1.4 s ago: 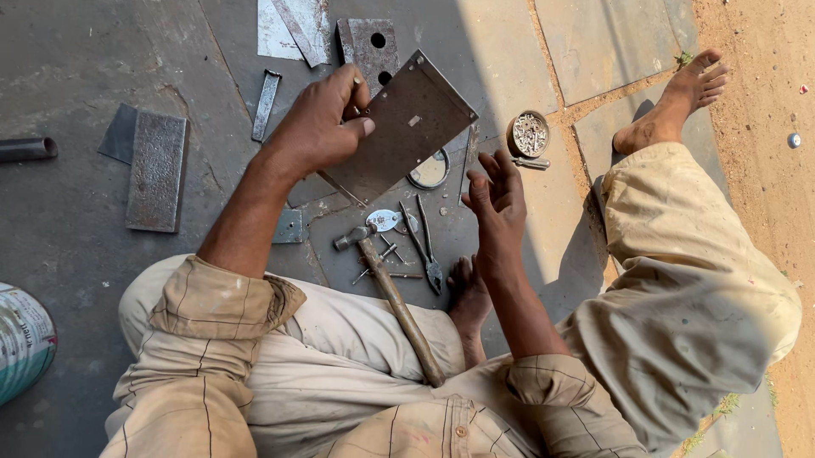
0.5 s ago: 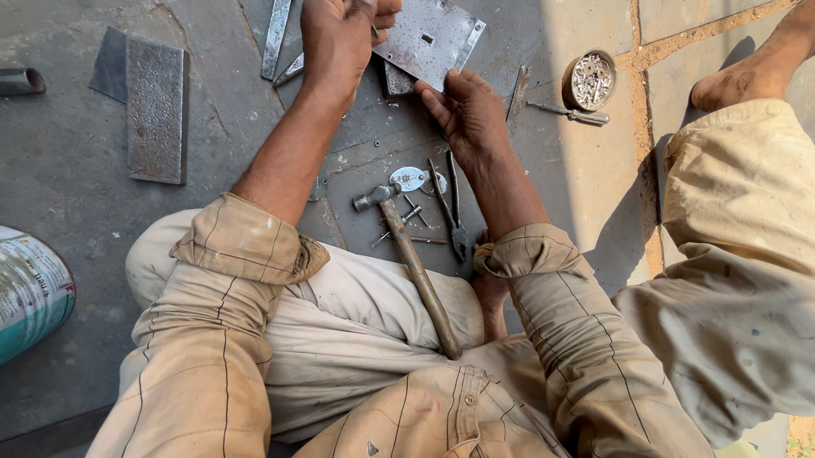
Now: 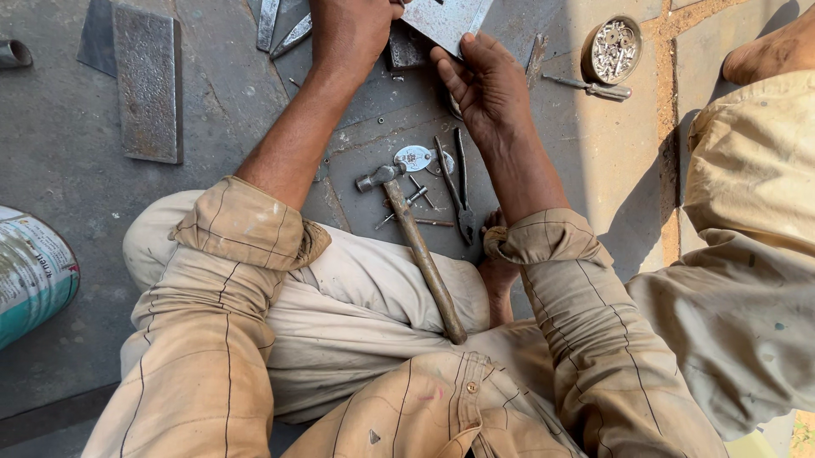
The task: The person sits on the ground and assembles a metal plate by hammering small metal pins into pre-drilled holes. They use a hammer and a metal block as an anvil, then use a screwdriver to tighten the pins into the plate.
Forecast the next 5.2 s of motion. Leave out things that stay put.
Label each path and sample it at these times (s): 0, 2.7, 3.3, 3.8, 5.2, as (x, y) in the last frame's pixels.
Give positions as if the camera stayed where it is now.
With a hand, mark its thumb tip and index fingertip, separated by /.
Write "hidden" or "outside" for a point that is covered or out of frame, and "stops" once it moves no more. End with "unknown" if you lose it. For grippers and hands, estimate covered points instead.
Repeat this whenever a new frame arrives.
rectangular metal plate with holes: (446, 15) hidden (452, 7) (453, 14) outside
ball-peen hammer with wooden handle: (418, 244) (513, 148) (535, 72) (561, 76) (543, 58)
right hand: (473, 37)/(460, 30) (497, 190)/(511, 165) (509, 120)/(538, 81) (529, 127)/(559, 88) (515, 130)/(534, 112)

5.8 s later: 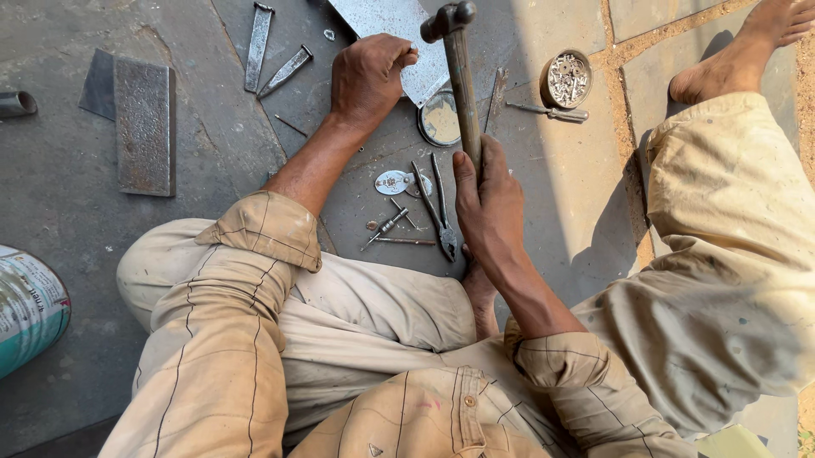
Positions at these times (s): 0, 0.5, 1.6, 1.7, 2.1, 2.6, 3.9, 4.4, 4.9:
rectangular metal plate with holes: (392, 28) (379, 10) (455, 72) (429, 89) (438, 105) (441, 131) (444, 88) (437, 98) (440, 101)
ball-peen hammer with wooden handle: (466, 108) (464, 112) (417, 283) stops
thin steel nail: (411, 51) (411, 49) (455, 125) (438, 138) (440, 161) (436, 186) (466, 177) (431, 171) (422, 176)
left hand: (413, 51)/(407, 55) (409, 52)/(407, 50) (405, 18)/(447, 5) (399, 20)/(460, 15) (448, 64)/(479, 47) (443, 101)/(481, 76) (374, 18)/(458, 29) (418, 46)/(467, 63) (425, 67)/(464, 79)
right hand: (463, 155)/(482, 137) (457, 153)/(472, 142) (491, 144)/(494, 117) (468, 151)/(479, 124) (450, 165)/(450, 157) (442, 186)/(439, 173) (496, 161)/(484, 167) (456, 182)/(457, 170) (438, 186)/(437, 177)

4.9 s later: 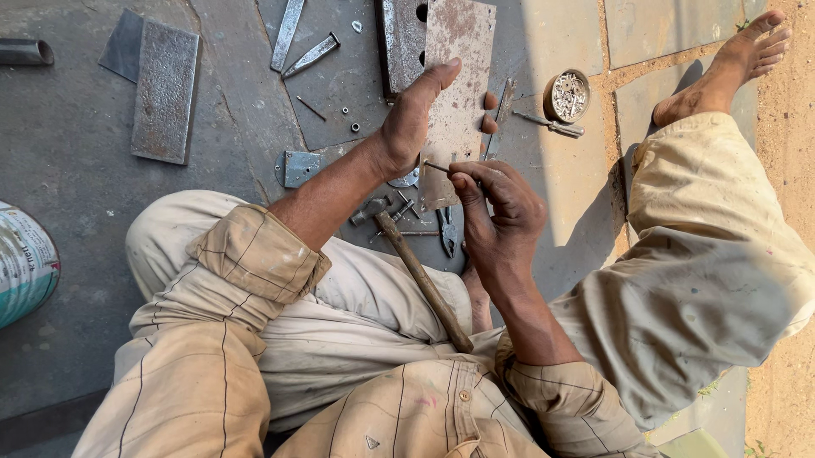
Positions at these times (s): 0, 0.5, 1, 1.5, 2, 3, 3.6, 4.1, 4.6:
rectangular metal plate with holes: (457, 102) (441, 119) (440, 131) (440, 124) (433, 129) (436, 139) (448, 119) (430, 101) (419, 60)
thin steel nail: (439, 168) (432, 171) (431, 170) (430, 169) (428, 174) (426, 184) (435, 174) (446, 157) hidden
left hand: (448, 68)/(481, 84) (440, 86)/(468, 104) (441, 96)/(468, 119) (437, 97)/(465, 114) (433, 103)/(459, 113) (436, 111)/(460, 122) (443, 98)/(479, 113) (429, 83)/(461, 94) (407, 44)/(463, 43)
right hand: (453, 179)/(453, 170) (450, 175)/(447, 166) (446, 159)/(437, 161) (455, 161)/(445, 164) (446, 184)/(443, 178) (447, 184)/(441, 177) (459, 176)/(451, 171) (475, 158)/(465, 153) (431, 195)/(427, 185)

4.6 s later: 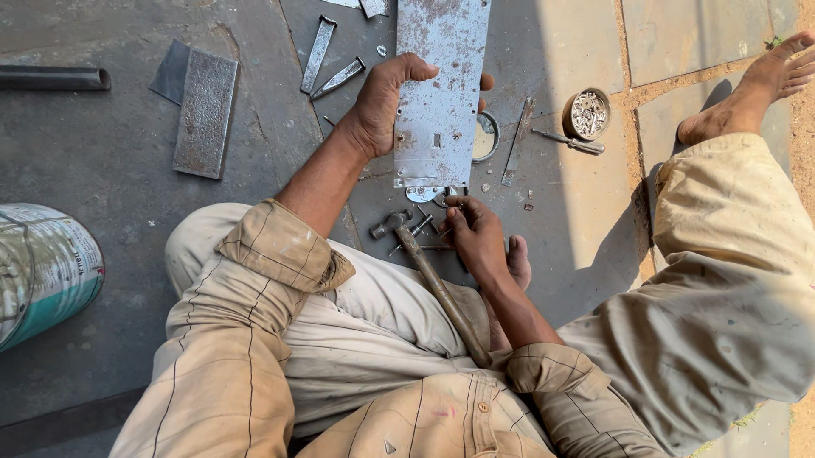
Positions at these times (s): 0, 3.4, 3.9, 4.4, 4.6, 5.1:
rectangular metal plate with holes: (441, 83) (440, 82) (385, 71) (318, 59) (350, 54) (357, 75)
ball-peen hammer with wooden handle: (436, 285) (464, 148) (444, 196) (420, 260) stops
left hand: (429, 69)/(482, 67) (423, 51)/(399, 55) unknown
right hand: (451, 211)/(446, 201) (451, 168)/(461, 192) (439, 198)/(441, 231) (545, 151)/(543, 158) (597, 136)/(601, 132) (593, 121)/(594, 119)

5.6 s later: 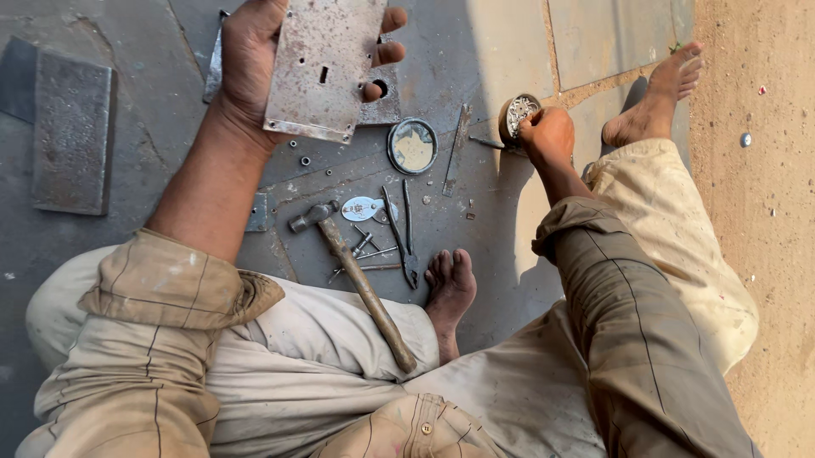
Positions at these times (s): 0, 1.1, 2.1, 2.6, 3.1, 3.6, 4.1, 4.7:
rectangular metal plate with holes: (325, 53) (412, 91) (392, 102) (394, 106) (399, 111) (405, 111) (402, 109) (409, 100)
left hand: outside (361, 75)/(449, 88) (362, 84)/(418, 86) (371, 94)/(415, 89) (378, 101)/(417, 98) (384, 107)/(418, 99) (380, 105)/(418, 103) (364, 81)/(433, 96)
right hand: (522, 120)/(528, 123) (402, 162)/(396, 152) (383, 158)/(380, 147) (381, 159)/(391, 164) (386, 168)/(388, 160) (389, 153)/(396, 179) (391, 167)/(395, 166) (400, 159)/(396, 158)

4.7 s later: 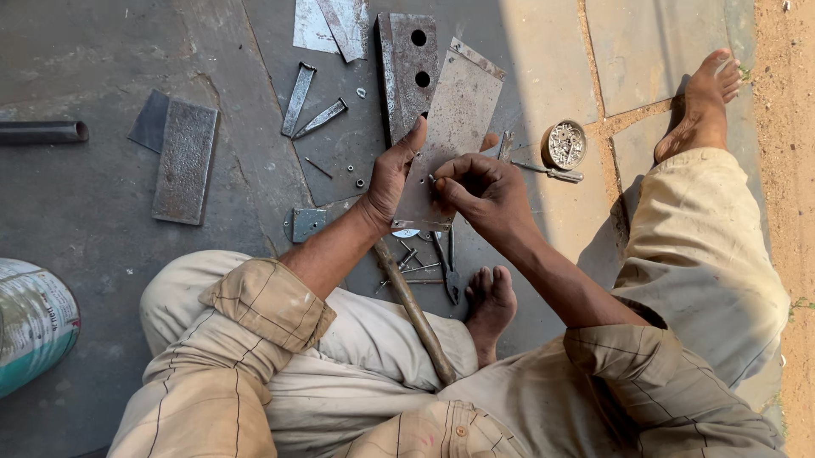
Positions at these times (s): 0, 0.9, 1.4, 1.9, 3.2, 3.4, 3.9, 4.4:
rectangular metal plate with holes: (452, 131) (448, 136) (437, 145) (447, 139) (458, 137) (450, 133) stops
left hand: (413, 116)/(475, 126) (418, 126)/(473, 136) (413, 126)/(465, 137) (429, 138)/(459, 129) (484, 167)/(439, 99) (477, 159)/(448, 100) (476, 153)/(457, 107) (472, 146)/(459, 119)
right hand: (444, 183)/(441, 182) (437, 185)/(434, 184) (427, 190)/(430, 185) (430, 186)/(438, 194) (463, 176)/(453, 180) (460, 176)/(452, 178) (461, 180)/(458, 182) (461, 178)/(459, 181)

